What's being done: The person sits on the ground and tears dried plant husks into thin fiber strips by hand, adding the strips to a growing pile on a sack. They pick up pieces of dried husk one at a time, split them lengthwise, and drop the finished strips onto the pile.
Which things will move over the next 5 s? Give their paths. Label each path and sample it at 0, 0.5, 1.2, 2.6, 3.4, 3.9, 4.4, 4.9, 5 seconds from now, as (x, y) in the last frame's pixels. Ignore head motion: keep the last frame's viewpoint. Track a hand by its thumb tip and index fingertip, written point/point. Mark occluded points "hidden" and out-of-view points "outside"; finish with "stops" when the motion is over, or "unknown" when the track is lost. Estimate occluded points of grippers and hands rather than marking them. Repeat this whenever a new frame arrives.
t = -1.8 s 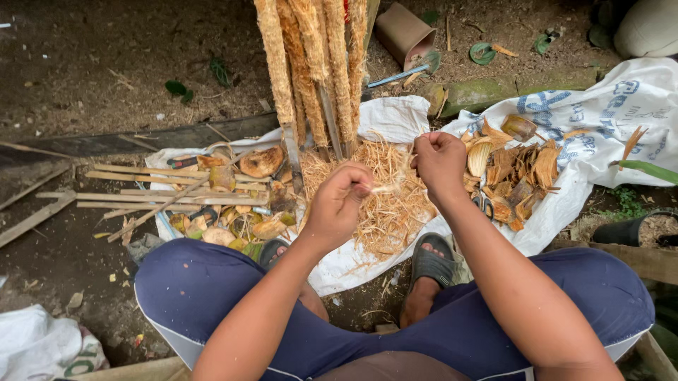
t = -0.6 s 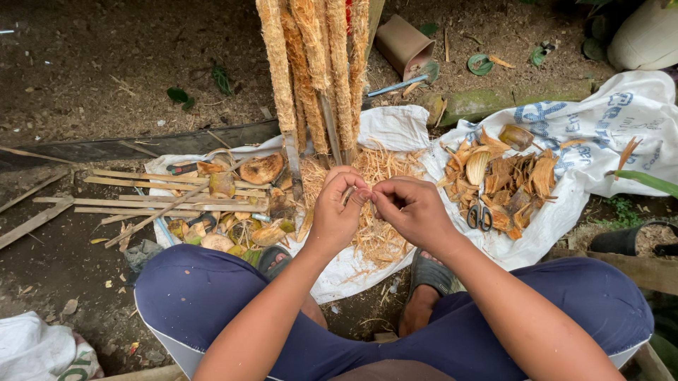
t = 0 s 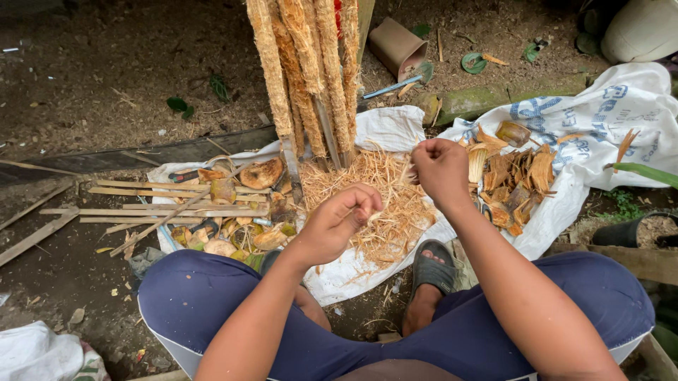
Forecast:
small green-skinned husk piece: (367, 216) (347, 195) (348, 181) (373, 185) (328, 156) (364, 189) (363, 189) (373, 185) (374, 187)
left hand: (371, 213)/(365, 218) (351, 189)/(359, 197) (335, 188)/(357, 151) (366, 182)/(384, 173) (343, 152)/(352, 153) (381, 190)/(382, 188) (374, 196)/(378, 191) (376, 195)/(376, 166) (378, 199)/(378, 169)
right hand: (418, 148)/(415, 154) (409, 152)/(410, 161) (376, 170)/(375, 185) (376, 189)/(371, 202) (393, 193)/(389, 194) (386, 196)/(387, 197) (400, 181)/(408, 173) (387, 189)/(378, 192) (388, 192)/(381, 194)

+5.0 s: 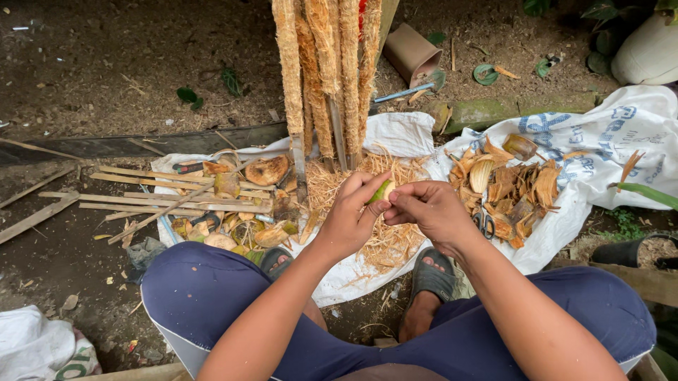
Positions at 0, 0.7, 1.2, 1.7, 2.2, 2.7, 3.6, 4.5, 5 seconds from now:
small green-skinned husk piece: (382, 190) (381, 192) (340, 169) (359, 190) (369, 201) (365, 198) (371, 205) (383, 194) (371, 194)
left hand: (386, 203)/(389, 173) (379, 191)/(393, 182) (326, 160)/(350, 161) (381, 189)/(384, 182) (387, 211)/(388, 205) (384, 200)/(382, 197) (386, 210)/(388, 205) (382, 204)/(390, 174) (355, 181)/(380, 182)
right hand: (396, 196)/(389, 199) (387, 187)/(386, 210) (363, 226)/(371, 244) (410, 190)/(400, 191) (398, 198)/(397, 199) (396, 199)/(392, 192) (393, 204)/(395, 206) (399, 190)/(390, 194) (380, 204)/(373, 206)

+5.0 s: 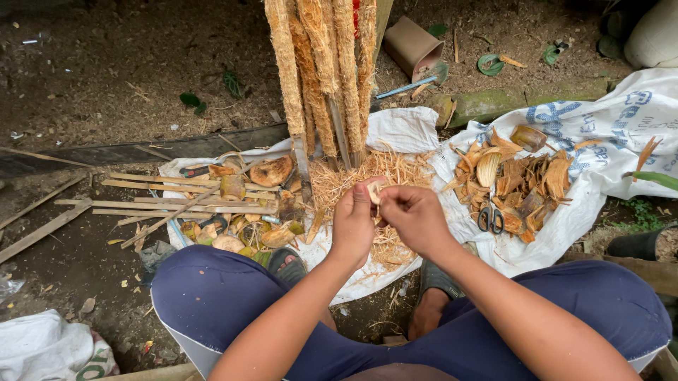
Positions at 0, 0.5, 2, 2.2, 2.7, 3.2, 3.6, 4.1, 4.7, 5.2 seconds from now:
small green-skinned husk piece: (374, 193) (261, 148) (357, 193) (381, 191) (386, 200) (394, 197) (320, 222) hidden hidden hidden
broad pale husk piece with olive skin: (228, 243) (228, 243) (228, 243) (228, 243) (228, 243) (228, 243) (228, 243) (228, 243) (222, 224) (326, 181)
left hand: (357, 181)/(383, 180) (247, 147)/(274, 135) (343, 165)/(381, 176) (376, 187)/(385, 180) (401, 217)/(397, 179) (388, 199)/(384, 174) (353, 231)/(350, 229) (277, 231)/(275, 228) (221, 212)/(209, 220) (319, 158)/(313, 154)
right hand: (383, 203)/(377, 205) (393, 217)/(389, 219) (411, 175)/(415, 169) (399, 187)/(391, 194) (402, 193)/(393, 196) (404, 197)/(399, 201) (498, 183)/(513, 185) (410, 247)/(419, 232) (402, 247)/(409, 234) (372, 232)/(372, 209)

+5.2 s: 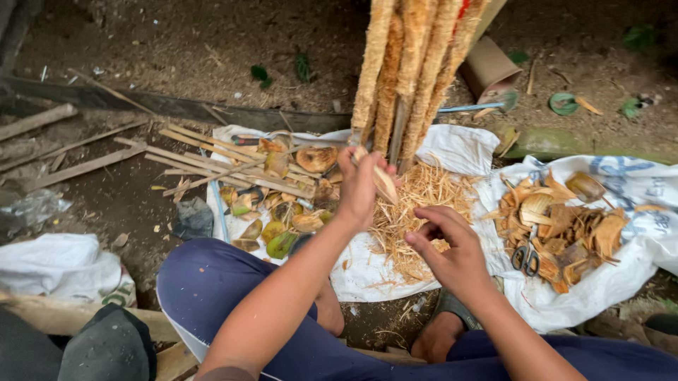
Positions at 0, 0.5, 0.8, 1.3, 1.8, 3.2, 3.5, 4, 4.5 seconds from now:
broad pale husk piece with olive skin: (377, 177) (419, 213) (414, 219) (406, 223) (414, 235) (420, 212) (424, 225) (416, 216) (420, 220)
left hand: (374, 154)/(367, 149) (422, 194)/(420, 193) (423, 195)/(417, 198) (410, 188)/(410, 198) (418, 203)/(414, 214) (430, 224)/(421, 218) (431, 236)/(425, 230) (426, 225)/(422, 222) (436, 226)/(432, 225)
right hand: (409, 238)/(414, 215) (430, 233)/(424, 225) (425, 241)/(423, 241) (433, 233)/(429, 225) (414, 246)/(418, 255) (436, 230)/(439, 229) (461, 203)/(462, 205) (435, 221)/(429, 219) (454, 201)/(450, 204)

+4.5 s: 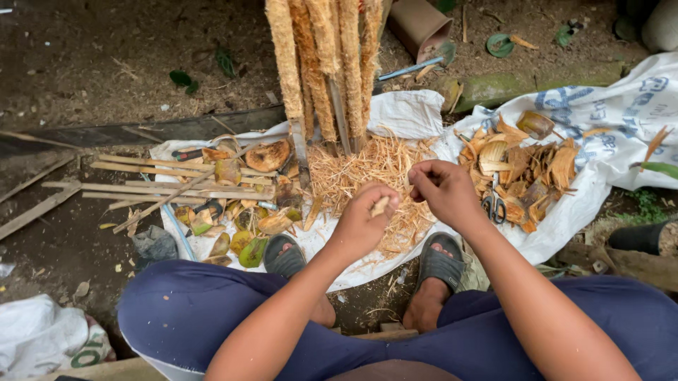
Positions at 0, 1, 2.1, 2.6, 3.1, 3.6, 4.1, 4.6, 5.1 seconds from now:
broad pale husk piece with olive skin: (380, 203) (369, 214) (367, 226) (386, 202) (392, 191) (352, 181) (378, 185) (380, 184) (377, 195)
left hand: (399, 203)/(395, 203) (369, 173)/(383, 178) (381, 188)/(392, 207) (386, 182)/(395, 164) (378, 182)/(403, 187) (354, 158)/(359, 143) (397, 186)/(391, 188) (397, 187)/(396, 184) (390, 183)/(388, 185)
right hand: (412, 173)/(409, 176) (414, 179)/(419, 174) (371, 232)/(373, 242) (387, 197)/(389, 216) (396, 198)/(404, 219) (384, 241)/(382, 243) (401, 199)/(400, 190) (407, 179)/(405, 183) (404, 187)/(400, 182)

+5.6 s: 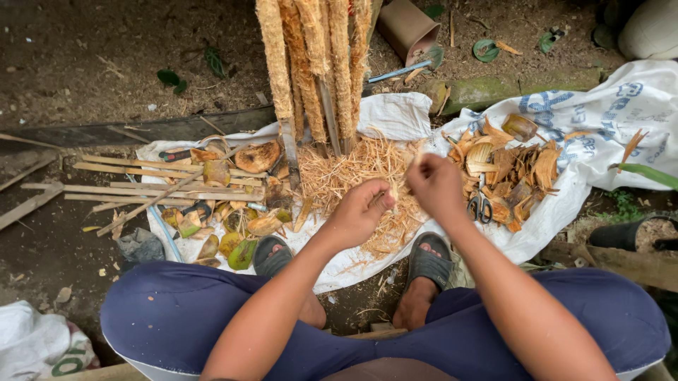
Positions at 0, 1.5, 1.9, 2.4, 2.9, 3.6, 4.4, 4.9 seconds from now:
broad pale husk piece with olive skin: (383, 196) (368, 200) (376, 195) (361, 190) (377, 176) (379, 190) (374, 190) (378, 195)
left hand: (395, 196)/(390, 200) (384, 187)/(382, 190) (388, 192)/(389, 194) (319, 154)/(366, 152) (373, 189)/(380, 165) (361, 175)/(386, 171) (356, 167)/(372, 175) (367, 177)/(375, 181)
right hand: (409, 169)/(409, 171) (388, 191)/(394, 198) (404, 172)/(409, 178) (378, 199)/(377, 202) (397, 182)/(386, 183) (385, 196)/(390, 183) (377, 189)/(381, 183) (377, 188)/(383, 189)

